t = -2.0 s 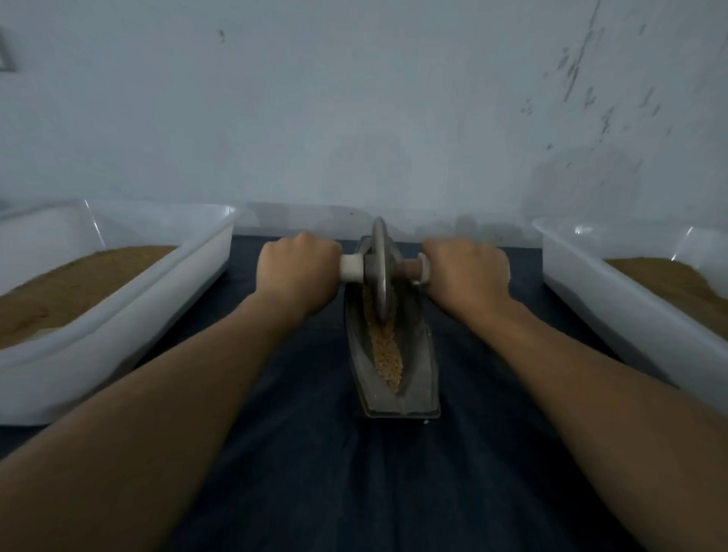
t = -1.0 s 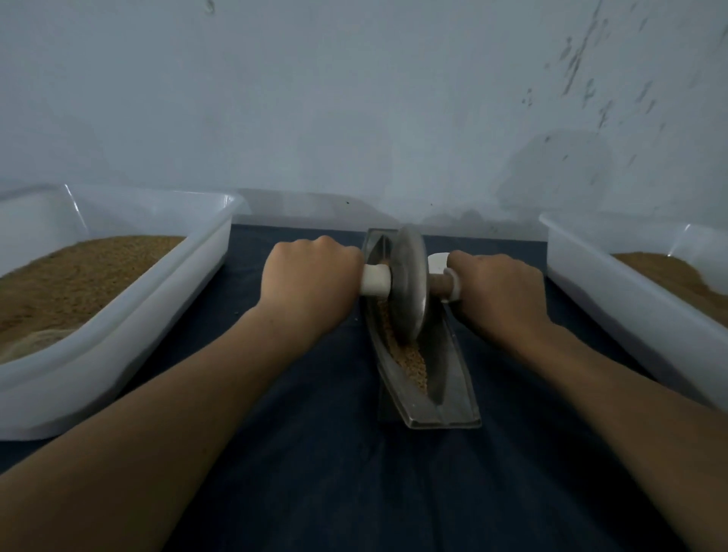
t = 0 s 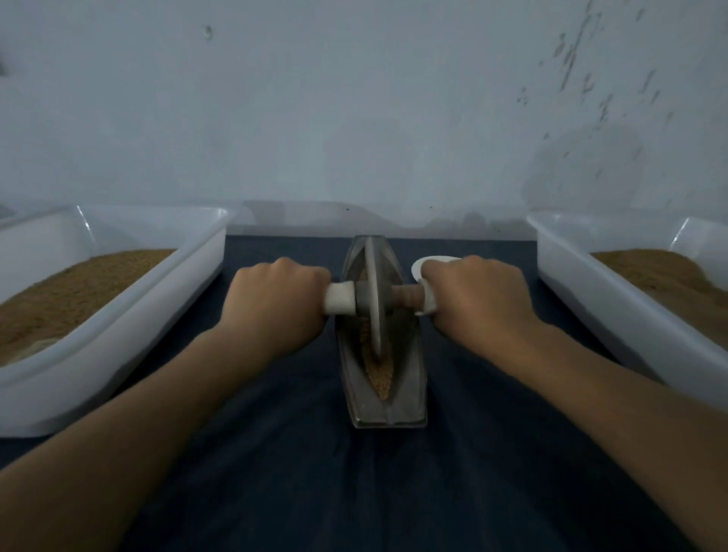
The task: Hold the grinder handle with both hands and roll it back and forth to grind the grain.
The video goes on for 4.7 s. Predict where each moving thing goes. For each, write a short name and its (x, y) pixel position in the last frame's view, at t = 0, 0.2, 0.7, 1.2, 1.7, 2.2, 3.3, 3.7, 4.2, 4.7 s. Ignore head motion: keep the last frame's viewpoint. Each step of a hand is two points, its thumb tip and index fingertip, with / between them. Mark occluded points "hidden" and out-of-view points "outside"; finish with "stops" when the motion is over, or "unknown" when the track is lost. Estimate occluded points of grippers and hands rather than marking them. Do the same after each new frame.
metal grinding wheel with handles: (374, 298) (381, 297) (388, 297) (386, 304) (383, 305) (378, 290) (381, 304) (378, 270) (370, 265) (377, 267)
left hand: (315, 308)/(308, 302) (313, 297)/(308, 293) (316, 299)/(314, 294) (320, 302)/(318, 293) (317, 311)/(318, 299) (320, 297)/(320, 290) (317, 317)/(315, 306) (329, 266)/(329, 263) (329, 271)/(329, 267) (327, 260)/(326, 260)
right hand: (446, 308)/(448, 298) (437, 295)/(443, 289) (440, 311)/(452, 297) (441, 313)/(452, 301) (428, 314)/(454, 303) (429, 303)/(442, 298) (432, 315)/(443, 306) (414, 274)/(419, 268) (417, 268)/(417, 265) (411, 266)/(418, 262)

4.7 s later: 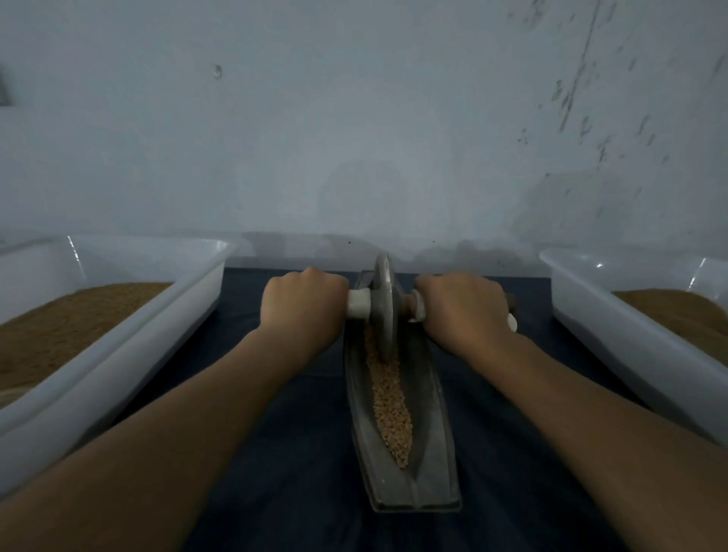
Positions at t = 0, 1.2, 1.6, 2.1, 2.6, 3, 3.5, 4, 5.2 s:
metal grinding wheel with handles: (386, 305) (410, 335) (399, 357) (404, 358) (396, 350) (385, 311) (378, 306) (386, 308) (393, 324)
left hand: (331, 297)/(330, 297) (330, 335)/(311, 323) (324, 362)/(305, 352) (320, 360)/(306, 350) (321, 353)/(312, 347) (333, 309)/(327, 305) (329, 314)/(321, 313) (330, 302)/(325, 301) (330, 313)/(326, 310)
right hand: (421, 304)/(430, 300) (487, 351)/(497, 347) (465, 379)/(471, 351) (468, 364)/(482, 352) (468, 368)/(482, 350) (435, 323)/(440, 317) (423, 308)/(436, 305) (425, 308)/(436, 305) (443, 331)/(448, 326)

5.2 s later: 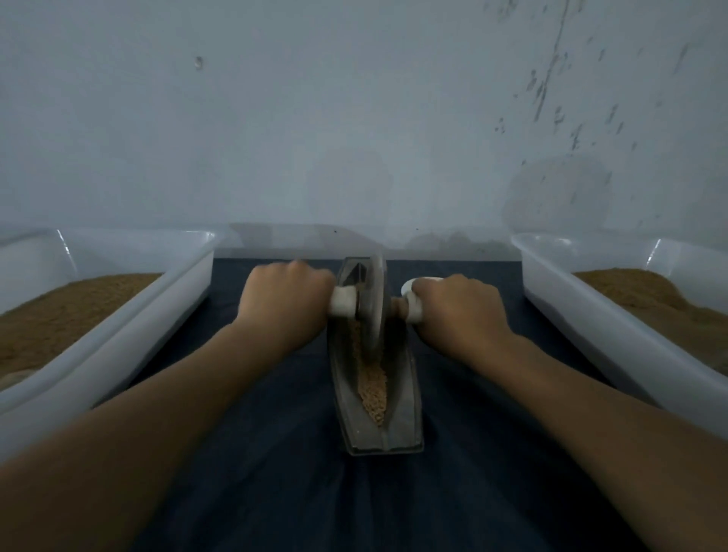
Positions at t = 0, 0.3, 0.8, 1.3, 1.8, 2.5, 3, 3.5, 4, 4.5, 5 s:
metal grinding wheel with handles: (374, 305) (366, 319) (376, 321) (381, 330) (377, 326) (373, 320) (372, 326) (362, 307) (375, 290) (368, 288) (367, 304)
left hand: (316, 297)/(312, 294) (301, 322)/(296, 316) (295, 331)/(295, 325) (300, 331)/(300, 326) (300, 333)/(299, 329) (314, 335)/(298, 330) (314, 339)/(306, 330) (314, 316)/(304, 314) (318, 279)/(316, 279) (312, 291)/(310, 290) (311, 306)/(306, 306)
right hand: (420, 311)/(424, 306) (418, 316)/(424, 304) (429, 326)/(440, 321) (435, 328)/(446, 325) (436, 334)/(444, 327) (432, 328)/(437, 318) (436, 335)/(444, 322) (416, 311)/(421, 302) (405, 304)/(422, 307) (409, 297)/(421, 294) (414, 310)/(431, 305)

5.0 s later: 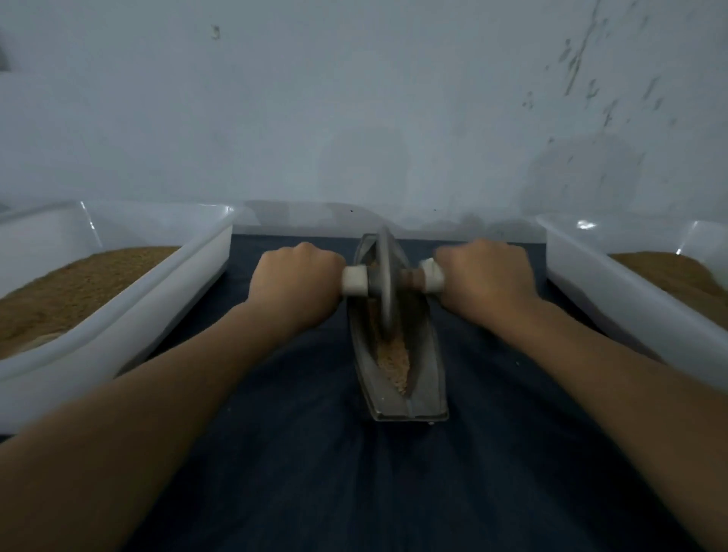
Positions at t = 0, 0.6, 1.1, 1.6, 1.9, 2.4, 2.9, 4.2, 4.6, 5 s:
metal grinding wheel with handles: (387, 280) (384, 273) (390, 288) (392, 298) (393, 270) (390, 265) (376, 258) (394, 297) (385, 266) (384, 265)
left hand: (330, 281)/(325, 281) (329, 279)/(324, 279) (325, 286)/(324, 285) (322, 315)/(322, 296) (337, 268)/(335, 264) (339, 258)/(334, 257) (330, 270)/(322, 271) (317, 302)/(316, 294) (334, 264)/(328, 262) (331, 262)/(326, 261)
right hand: (433, 288)/(452, 283) (432, 284)/(446, 276) (436, 291)/(453, 285) (449, 310)/(462, 297) (435, 283)/(446, 280) (428, 274)/(437, 268) (433, 258)/(436, 252) (453, 307)/(465, 301) (426, 274)/(437, 269) (426, 273)/(436, 268)

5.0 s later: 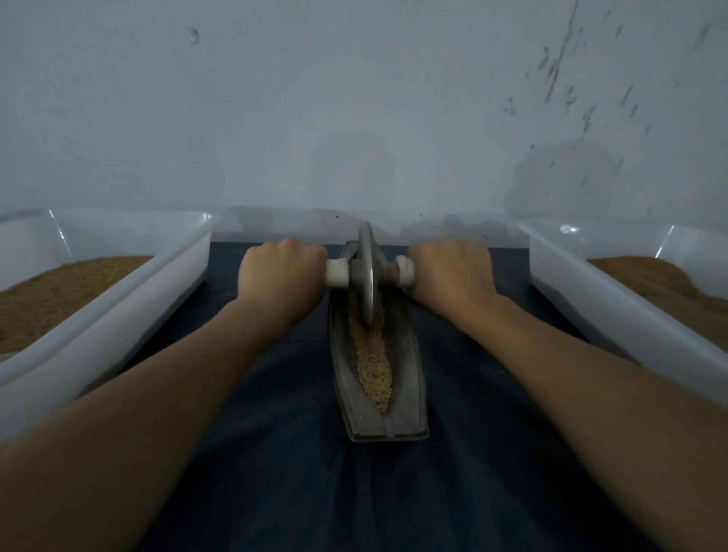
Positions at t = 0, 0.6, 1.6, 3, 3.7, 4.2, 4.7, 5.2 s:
metal grinding wheel with handles: (366, 273) (364, 268) (367, 283) (377, 313) (373, 300) (375, 299) (377, 313) (379, 315)
left hand: (311, 270)/(306, 269) (313, 266)/(310, 267) (312, 284)/(308, 279) (301, 329)/(300, 312) (307, 296)/(306, 287) (305, 311)/(304, 305) (298, 317)/(295, 308) (288, 322)/(287, 311)
right hand: (409, 281)/(419, 275) (405, 272)/(415, 266) (419, 289)/(422, 282) (433, 329)/(445, 316) (419, 301)/(429, 294) (421, 305)/(429, 301) (430, 311)/(442, 302) (442, 315)/(454, 306)

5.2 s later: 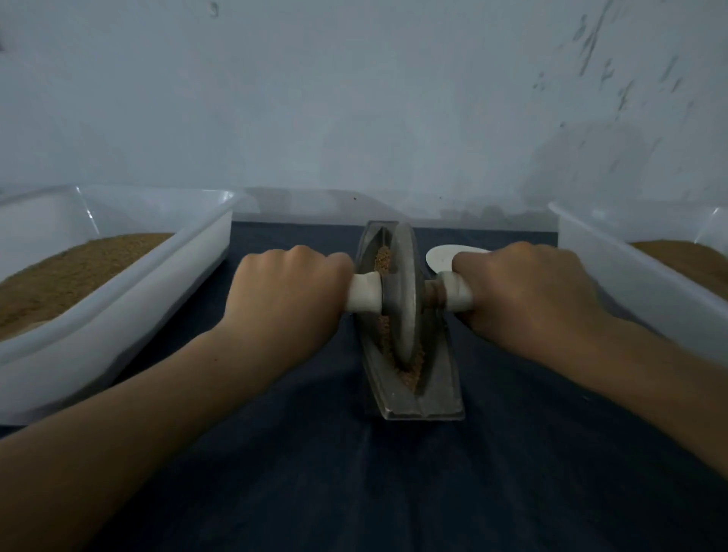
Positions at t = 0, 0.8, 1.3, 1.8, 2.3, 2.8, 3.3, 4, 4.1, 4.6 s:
metal grinding wheel with handles: (405, 294) (391, 251) (392, 247) (387, 251) (398, 264) (394, 272) (402, 291) (395, 248) (394, 258) (396, 256)
left hand: (312, 299)/(313, 287) (330, 252)/(329, 255) (335, 249)/(333, 247) (334, 252)/(330, 252) (332, 259)/(329, 257) (330, 274)/(327, 270) (327, 302)/(326, 280) (341, 245)/(339, 241) (337, 264)/(335, 256) (342, 251)/(340, 248)
right hand: (470, 295)/(483, 286) (428, 257)/(440, 247) (431, 256)/(439, 252) (430, 256)/(437, 248) (441, 267)/(448, 256) (449, 276)/(455, 271) (454, 286)/(463, 277) (429, 256)/(437, 249) (437, 269)/(444, 262) (435, 261)/(443, 255)

